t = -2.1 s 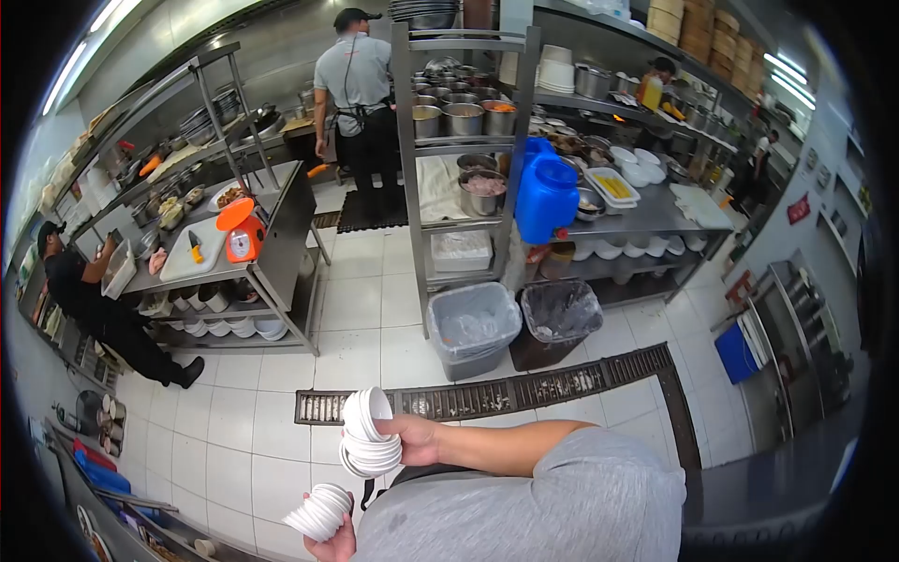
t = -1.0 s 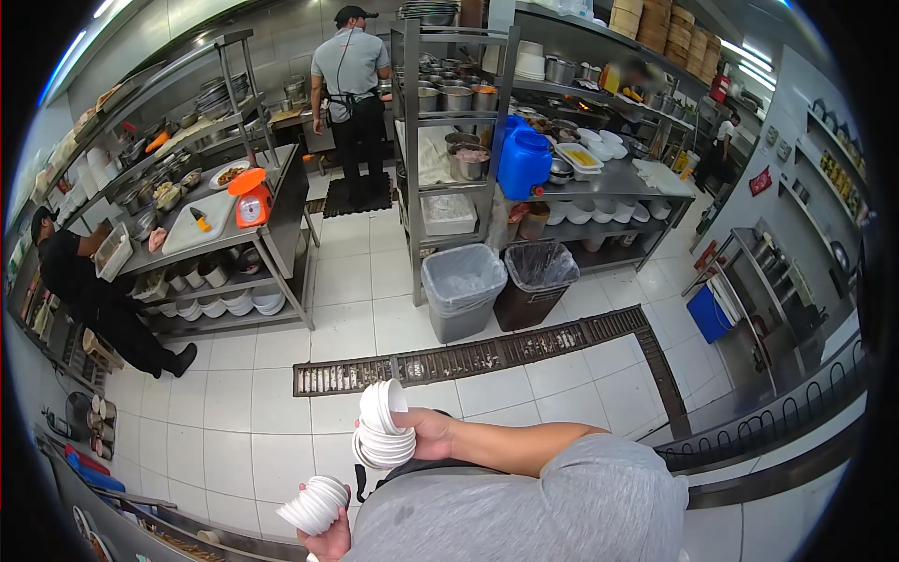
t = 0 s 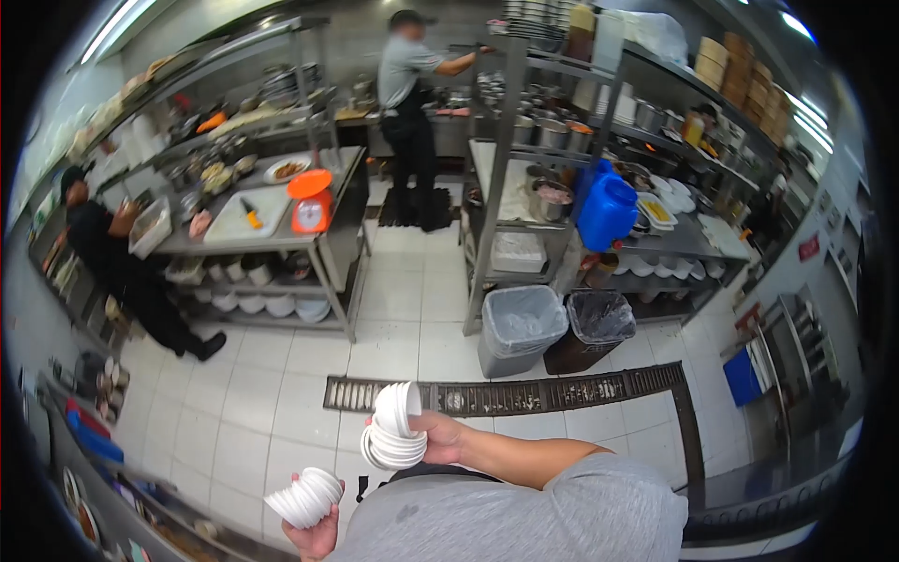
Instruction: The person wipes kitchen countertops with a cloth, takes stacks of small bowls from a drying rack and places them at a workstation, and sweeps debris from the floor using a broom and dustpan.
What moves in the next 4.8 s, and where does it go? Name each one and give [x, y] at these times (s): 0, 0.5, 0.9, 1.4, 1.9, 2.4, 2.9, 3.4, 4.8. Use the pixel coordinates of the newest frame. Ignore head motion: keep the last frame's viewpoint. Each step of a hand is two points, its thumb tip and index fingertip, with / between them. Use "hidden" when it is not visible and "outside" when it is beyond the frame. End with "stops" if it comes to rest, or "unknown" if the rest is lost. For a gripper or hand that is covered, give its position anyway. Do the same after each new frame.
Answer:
stack of small white bowls: [393, 427] [388, 378] [367, 460] outside outside outside outside outside outside
stack of small white saucers: [305, 497] [290, 404] [291, 387] [339, 512] outside outside outside outside outside
left hand: [285, 503]/[291, 475] [266, 393]/[286, 376] [273, 376]/[301, 376] [313, 524]/[340, 541] outside outside outside unknown
right hand: [405, 418]/[374, 417] [391, 360]/[372, 351] [353, 468]/[357, 440] outside unknown

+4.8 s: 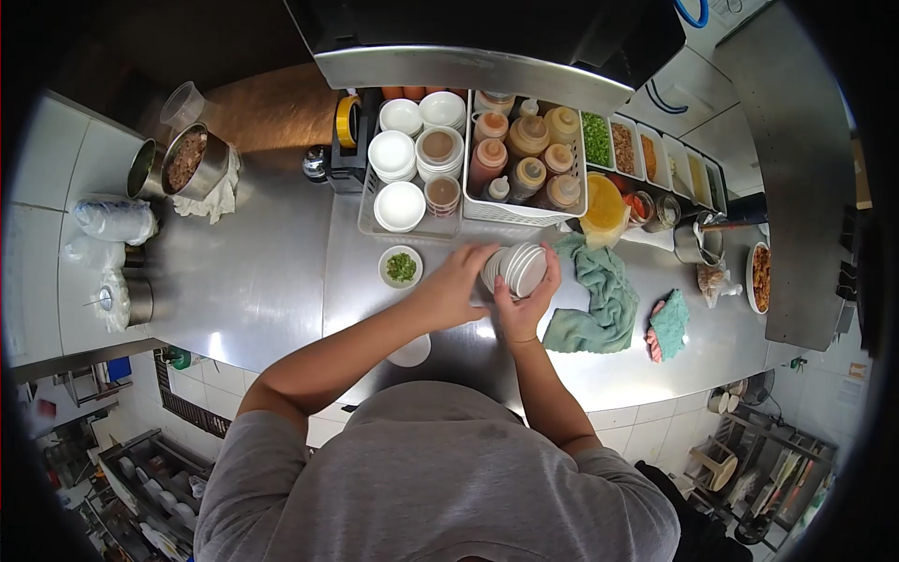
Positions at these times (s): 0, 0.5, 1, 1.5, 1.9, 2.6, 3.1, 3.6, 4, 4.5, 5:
stack of small white bowls: [514, 270] [502, 258] [405, 129] [401, 112] [412, 113] [412, 113] [412, 113] hidden hidden hidden hidden
stack of small white saucers: [409, 350] [409, 350] [409, 350] [409, 350] [415, 341] [367, 174] hidden hidden hidden hidden hidden
left hand: [486, 305]/[491, 243] [504, 278]/[497, 230] [408, 145]/[390, 103] [397, 249]/[385, 198] [409, 360]/[426, 332] [410, 205]/[342, 158] [234, 456]/[214, 438] [145, 465]/[140, 461] [233, 517]/[239, 518] [105, 462]/[106, 463] unknown
right hand: [498, 278]/[545, 253] [489, 284]/[502, 233] [393, 158]/[388, 97] [416, 96]/[410, 58] [364, 149]/[352, 89] [505, 276]/[506, 240] [256, 402]/[246, 389] [172, 424]/[168, 420] [112, 445]/[111, 444] [125, 379]/[128, 376] [81, 413]/[81, 410]

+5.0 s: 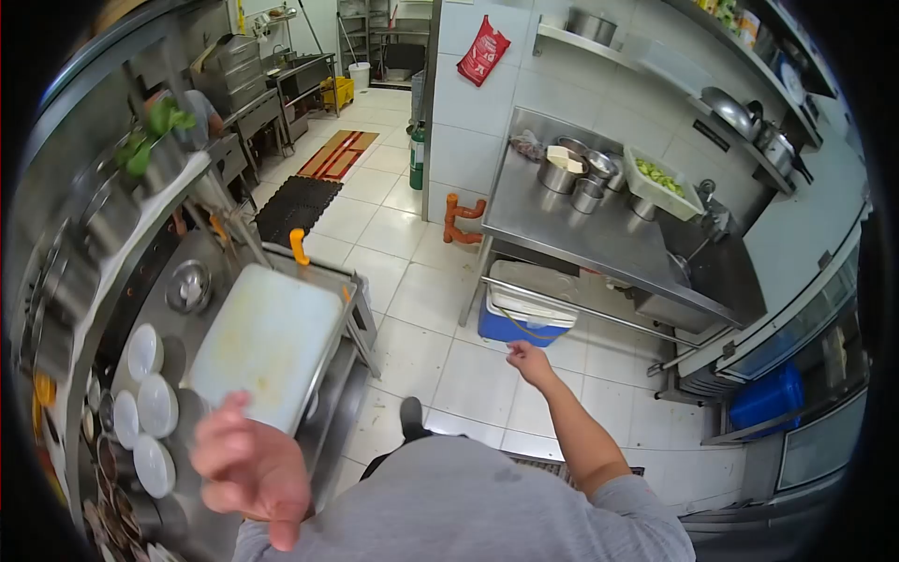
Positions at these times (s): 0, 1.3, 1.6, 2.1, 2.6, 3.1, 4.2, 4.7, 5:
left hand: [301, 533]/[248, 457] [362, 50]/[369, 52] [347, 121]/[345, 124] [323, 123]/[322, 126] [361, 72]/[360, 75] [364, 79]/[363, 81] [362, 57]/[361, 58] [364, 51]/[364, 53] unknown
right hand: [508, 366]/[511, 355] [414, 134]/[414, 138] [386, 98]/[384, 103] [393, 92]/[394, 94] [408, 71]/[408, 73] [400, 54]/[400, 54] [382, 33]/[381, 35] [392, 23]/[392, 24] unknown

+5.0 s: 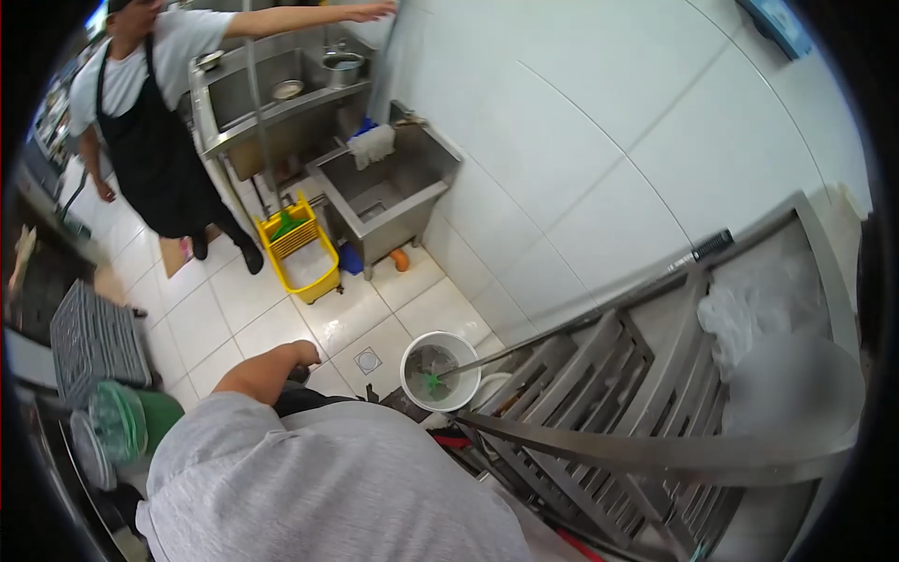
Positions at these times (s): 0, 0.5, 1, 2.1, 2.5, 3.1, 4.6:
red-handled broom: [569, 541] [557, 518] [298, 398] [323, 366] [352, 386] [427, 401] [417, 356]

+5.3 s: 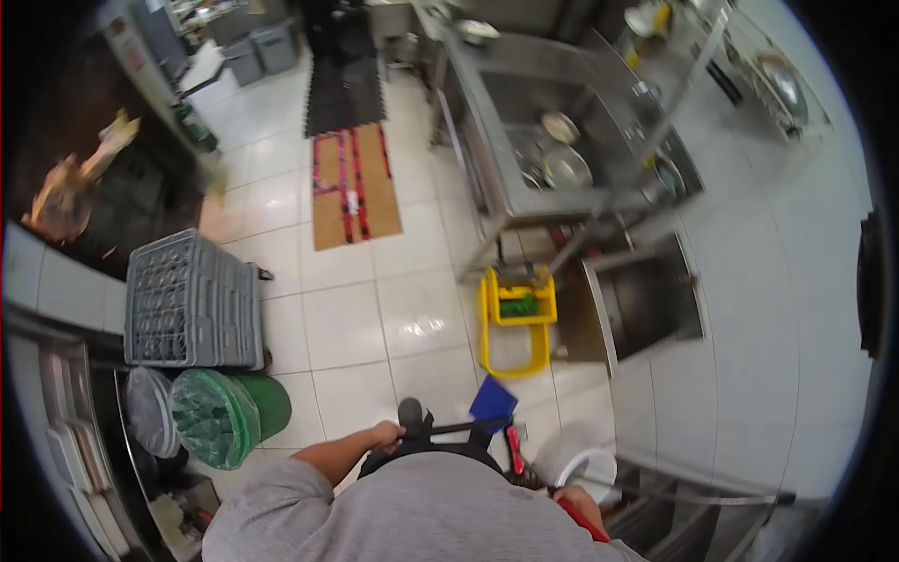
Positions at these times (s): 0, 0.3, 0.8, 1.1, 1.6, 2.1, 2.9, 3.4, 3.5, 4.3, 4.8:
red-handled broom: [565, 503] [597, 479] [551, 228] [469, 116] [339, 80] [325, 9] outside [221, 15] [213, 19] [173, 35] [170, 49]
blue long-handled dustpan: [489, 405] [364, 397] [287, 268] [273, 182] [264, 91] [237, 82] [204, 53] [180, 40] [176, 39] [147, 69] [142, 79]
left hand: [406, 430]/[401, 441] [326, 446]/[324, 446] [257, 278]/[258, 283] [223, 232]/[225, 236] [230, 101]/[229, 103] [216, 75]/[215, 76] [195, 44]/[195, 45] [174, 35]/[176, 35] [172, 34]/[174, 34] [151, 51]/[152, 52] [140, 64]/[141, 65]
right hand: [551, 499]/[554, 501] [524, 457]/[528, 459] [455, 289]/[461, 289] [404, 200]/[409, 198] [331, 80]/[335, 85] [305, 27]/[307, 26] [261, 15]/[263, 15] [216, 20]/[217, 21] [211, 20]/[212, 22] [174, 32]/[176, 33] [185, 34]/[186, 34]

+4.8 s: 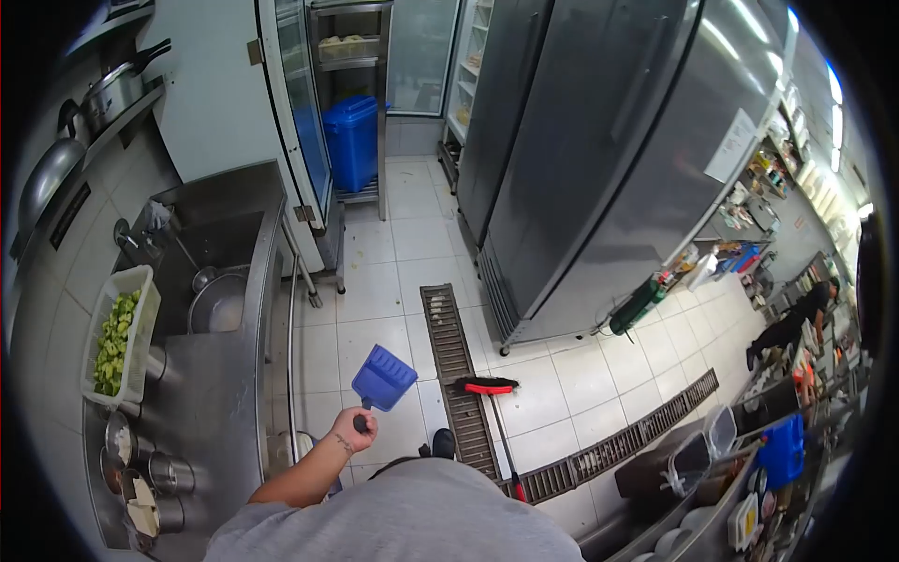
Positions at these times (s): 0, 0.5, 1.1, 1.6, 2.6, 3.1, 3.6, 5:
red-handled broom: [508, 457] [531, 359] [449, 225] [442, 145] [435, 124] [442, 120] [425, 118] [424, 135]
blue long-handled dustpan: [382, 379] [384, 261] [391, 165] [372, 142] [387, 137] [386, 146] stops
left hand: [367, 410]/[364, 412] [369, 298]/[368, 302] [376, 181]/[374, 183] [364, 153]/[364, 155] [377, 137]/[376, 137] [374, 151]/[373, 151] [376, 142]/[375, 142] [370, 150]/[368, 150]
right hand: [540, 539]/[540, 541] [555, 386]/[561, 385] [495, 255]/[496, 256] [456, 160]/[455, 161] [447, 133]/[445, 132] [459, 119]/[461, 122] [430, 123]/[430, 123] [441, 140]/[439, 139]

